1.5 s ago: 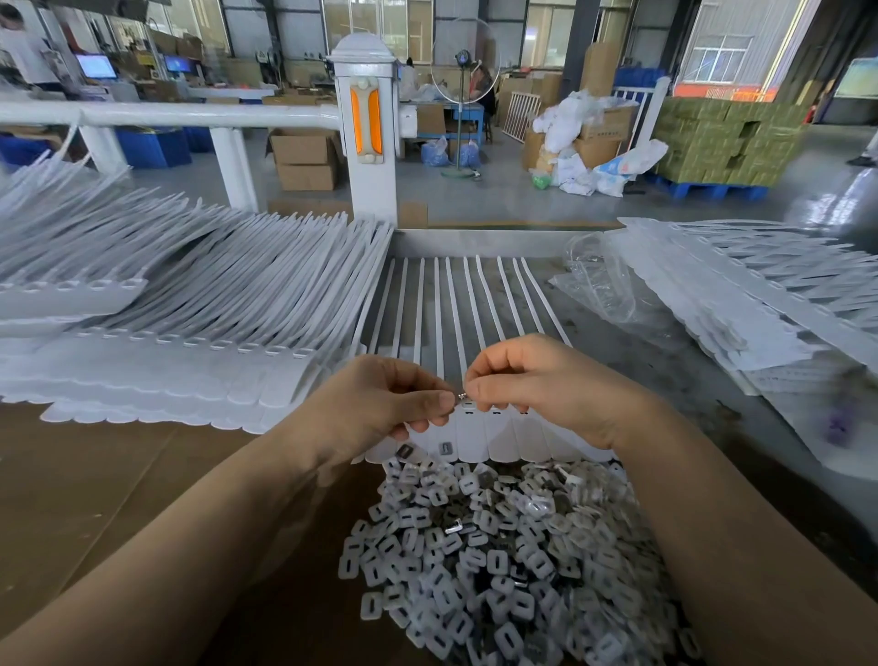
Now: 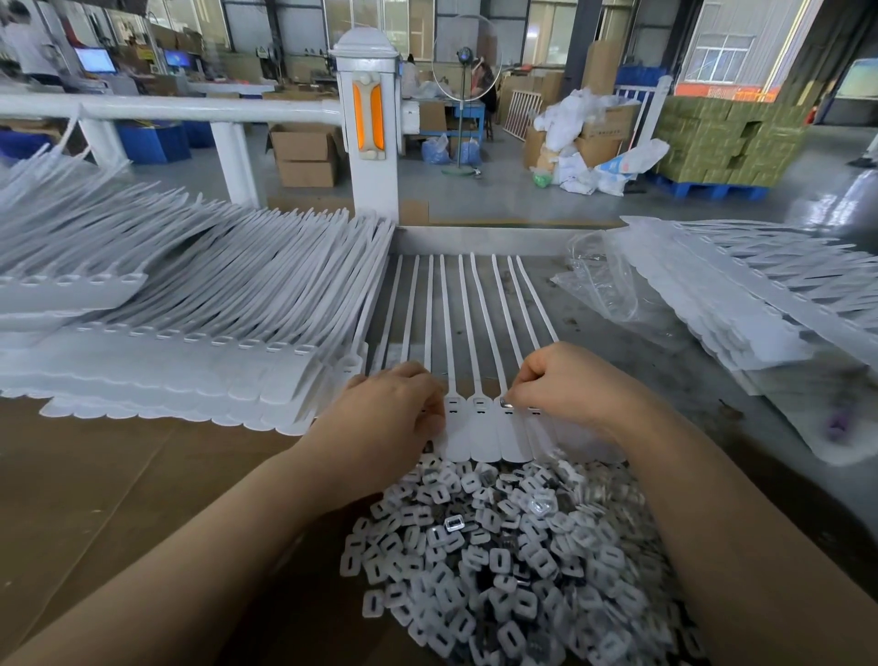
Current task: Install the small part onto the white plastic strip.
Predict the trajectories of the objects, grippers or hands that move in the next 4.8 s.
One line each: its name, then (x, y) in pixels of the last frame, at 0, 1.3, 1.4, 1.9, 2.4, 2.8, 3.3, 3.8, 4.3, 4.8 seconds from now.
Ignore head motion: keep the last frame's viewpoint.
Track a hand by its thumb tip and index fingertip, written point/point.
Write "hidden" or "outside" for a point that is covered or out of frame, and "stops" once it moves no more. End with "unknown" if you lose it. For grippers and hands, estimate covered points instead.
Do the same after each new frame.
small white plastic cap: hidden (484, 491) (481, 473) (466, 387) (514, 389) (510, 400) stops
left hand: (441, 407)/(445, 413) (487, 480)/(483, 472) (484, 450)/(483, 448) (460, 384)/(454, 365) (467, 417)/(468, 395) (467, 421)/(469, 404) (463, 419)/(467, 409) (464, 422)/(471, 411) (477, 521)/(479, 496) (478, 445)/(476, 449)
right hand: (512, 398)/(514, 405) (505, 359)/(498, 366) (497, 358)/(492, 363) (463, 379)/(466, 384) (511, 384)/(514, 391) (511, 394)/(521, 397) (508, 392)/(515, 396) (509, 394)/(514, 401) (507, 381)/(515, 391) (503, 346)/(509, 355)

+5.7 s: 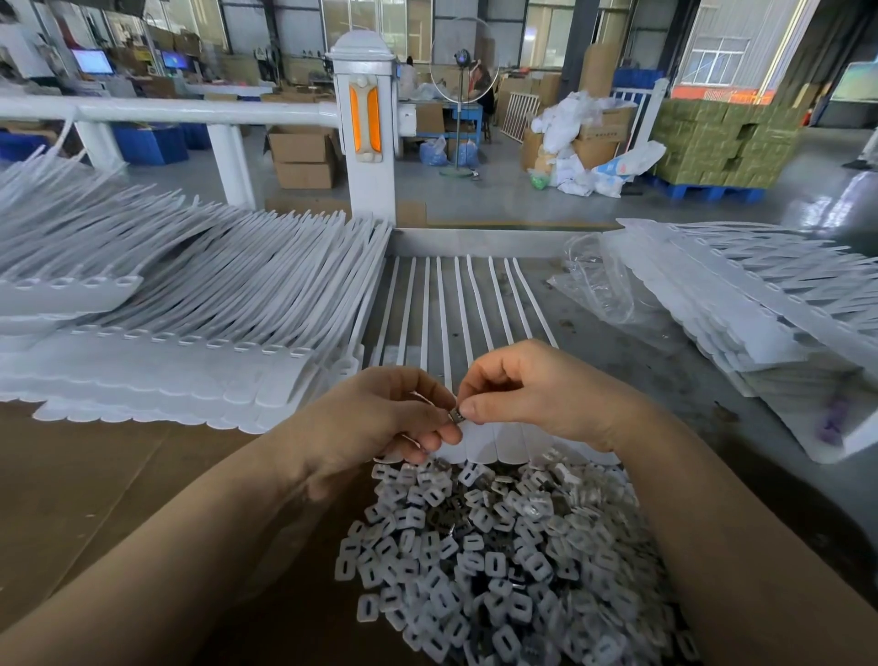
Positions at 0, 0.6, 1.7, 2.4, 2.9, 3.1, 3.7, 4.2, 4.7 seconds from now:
small metal clip: (456, 415) (461, 414) (457, 415) (463, 402) (450, 402) (449, 394) (451, 387) (474, 375) (532, 400)
left hand: (447, 424)/(455, 416) (455, 417)/(455, 422) (443, 411)/(446, 427) (456, 400)/(460, 413) (445, 395)/(445, 409) (444, 393)/(443, 407) (439, 379)/(450, 404) (450, 402)/(455, 403) (462, 442)/(471, 421)
right hand: (455, 408)/(456, 410) (459, 406)/(461, 413) (472, 435)/(471, 435) (458, 393)/(463, 410) (444, 409)/(452, 397) (441, 407)/(449, 395) (447, 397)/(453, 389) (476, 367)/(475, 376) (536, 391)/(537, 398)

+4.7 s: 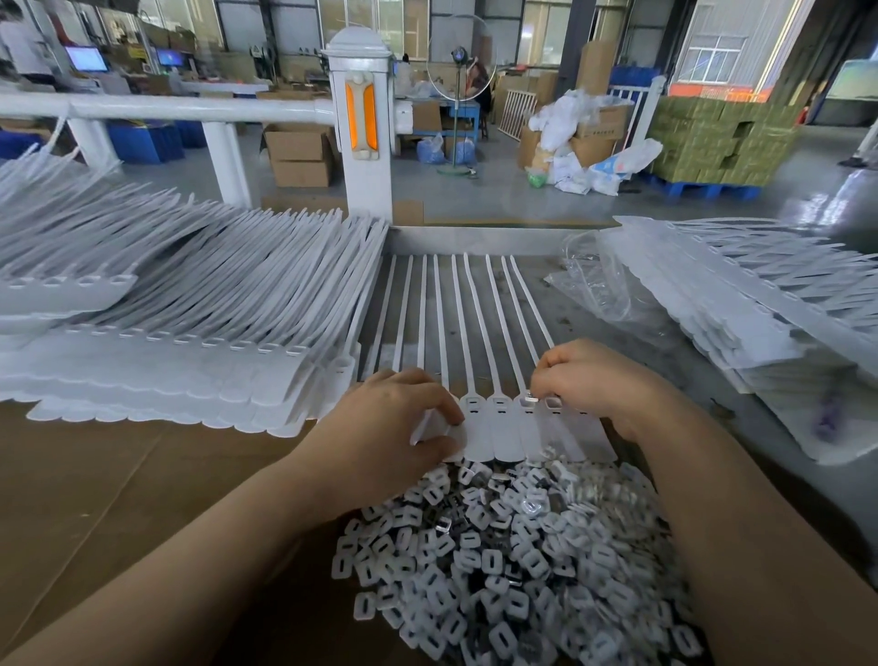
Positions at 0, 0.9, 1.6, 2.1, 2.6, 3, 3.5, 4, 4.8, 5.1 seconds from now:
small metal clip: hidden hidden hidden hidden hidden hidden hidden hidden (459, 486) (454, 402)
left hand: (459, 441)/(468, 419) (449, 434)/(455, 406) (459, 428)/(463, 423) (456, 426)/(459, 422) (449, 427)/(459, 425) (453, 430)/(454, 423) (452, 429)/(457, 422) (461, 519)/(472, 493) (463, 493)/(461, 482) (460, 421)/(450, 417)
right hand: (533, 389)/(534, 396) (533, 381)/(521, 382) (462, 399)/(460, 397) (463, 396)/(461, 395) (462, 396)/(463, 394) (460, 399)/(458, 399) (466, 386)/(465, 387) (493, 353)/(490, 363) (499, 350)/(494, 359) (476, 356)/(472, 364)

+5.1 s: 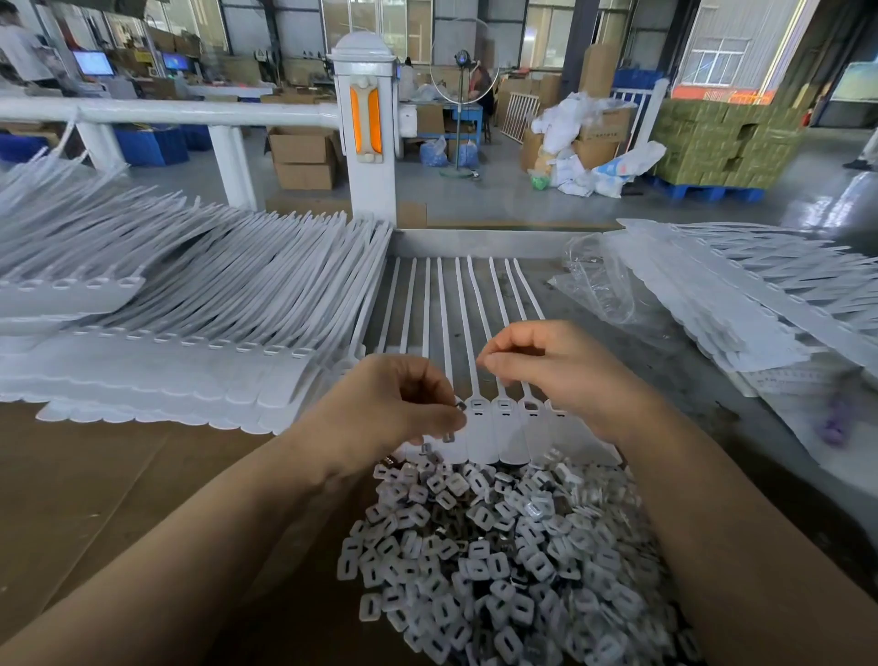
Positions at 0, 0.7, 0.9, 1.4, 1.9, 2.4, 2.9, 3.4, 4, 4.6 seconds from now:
small metal clip: (460, 404) (469, 392) (468, 394) (490, 388) (560, 403) stops
left hand: (466, 422)/(456, 419) (472, 391)/(468, 391) (468, 391)/(464, 398) (487, 377)/(487, 386) (565, 386)/(548, 400) (551, 384)/(539, 391) (563, 389)/(573, 395) (517, 416)/(534, 411) (522, 476)/(526, 472) (518, 407)/(511, 416)
right hand: (482, 358)/(477, 365) (466, 385)/(470, 398) (463, 388)/(468, 401) (498, 337)/(492, 347) (566, 330)/(564, 338) (566, 333)/(565, 339) (566, 332)/(564, 338) (566, 332)/(564, 343) (523, 342)/(517, 350) (526, 337)/(519, 345)

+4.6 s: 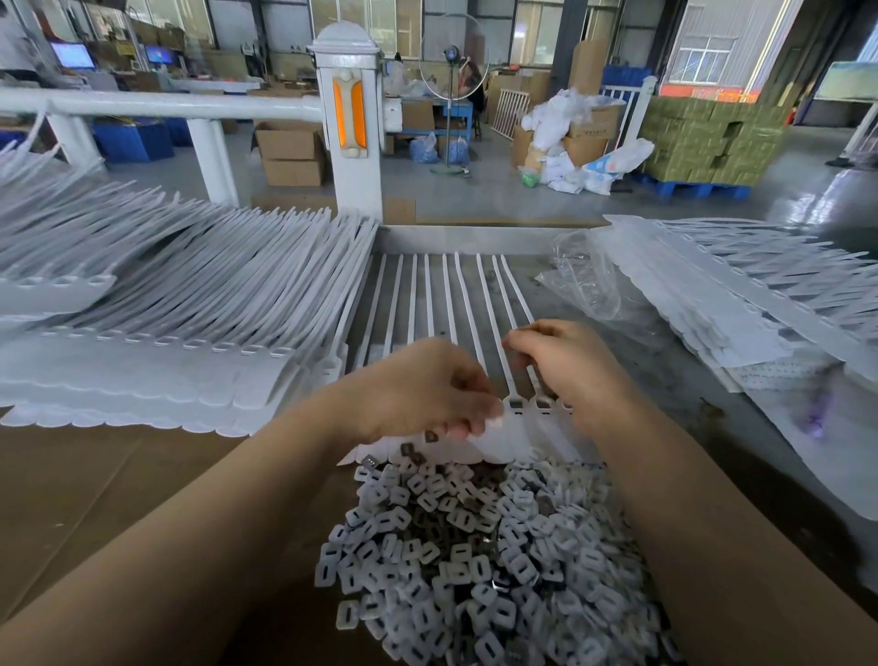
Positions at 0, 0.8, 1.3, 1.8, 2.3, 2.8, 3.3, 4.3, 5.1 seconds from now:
small white plastic cap: (495, 420) (464, 357) (479, 353) (507, 388) (500, 371) (518, 400) (517, 402) hidden (516, 405)
small white plastic cap: hidden hidden hidden hidden hidden hidden hidden (537, 479) (503, 408)
left hand: (499, 406)/(492, 416) (466, 355)/(469, 371) (474, 353)/(473, 368) (497, 403)/(503, 394) (493, 361)/(488, 377) (518, 379)/(509, 394) (514, 385)/(529, 392) (533, 482)/(546, 474) (505, 405)/(501, 398)
right hand: (508, 335)/(501, 344) (459, 362)/(463, 348) (479, 334)/(476, 347) (513, 377)/(512, 387) (502, 358)/(500, 367) (524, 336)/(521, 347) (528, 338)/(521, 349) (525, 339)/(520, 355) (523, 335)/(519, 343)

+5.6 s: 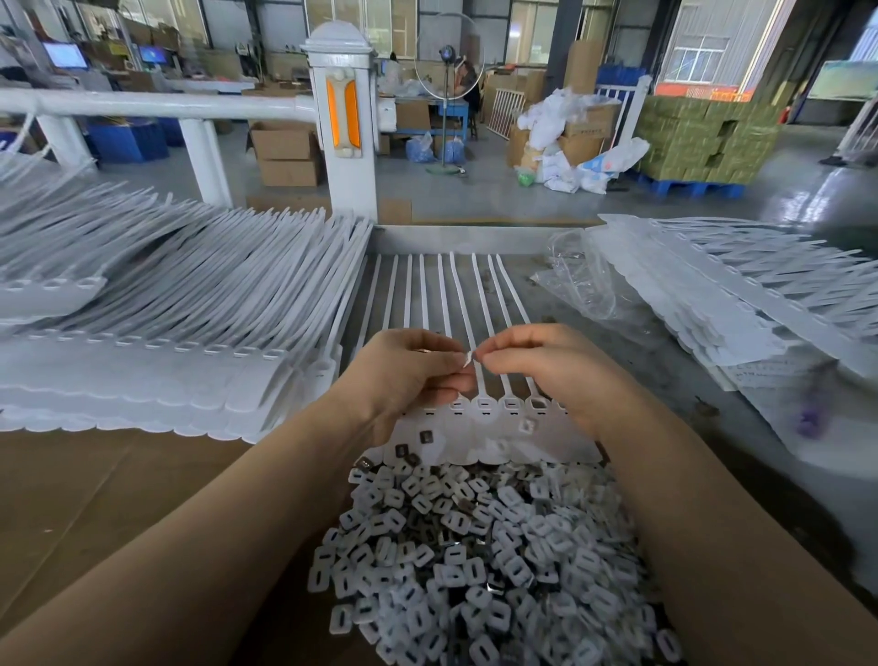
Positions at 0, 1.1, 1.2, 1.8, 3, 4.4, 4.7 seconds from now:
small white plastic cap: (469, 358) (482, 362) (483, 365) (493, 363) (543, 402) stops
left hand: (466, 359)/(463, 353) (475, 359)/(472, 361) (474, 362)/(472, 364) (484, 351)/(483, 366) (539, 405)/(522, 397) (438, 364)/(452, 356) (380, 360)/(386, 337)
right hand: (481, 361)/(474, 357) (478, 342)/(479, 348) (478, 347)/(478, 352) (494, 352)/(490, 358) (533, 330)/(534, 342) (539, 341)/(543, 343) (534, 339)/(527, 342)

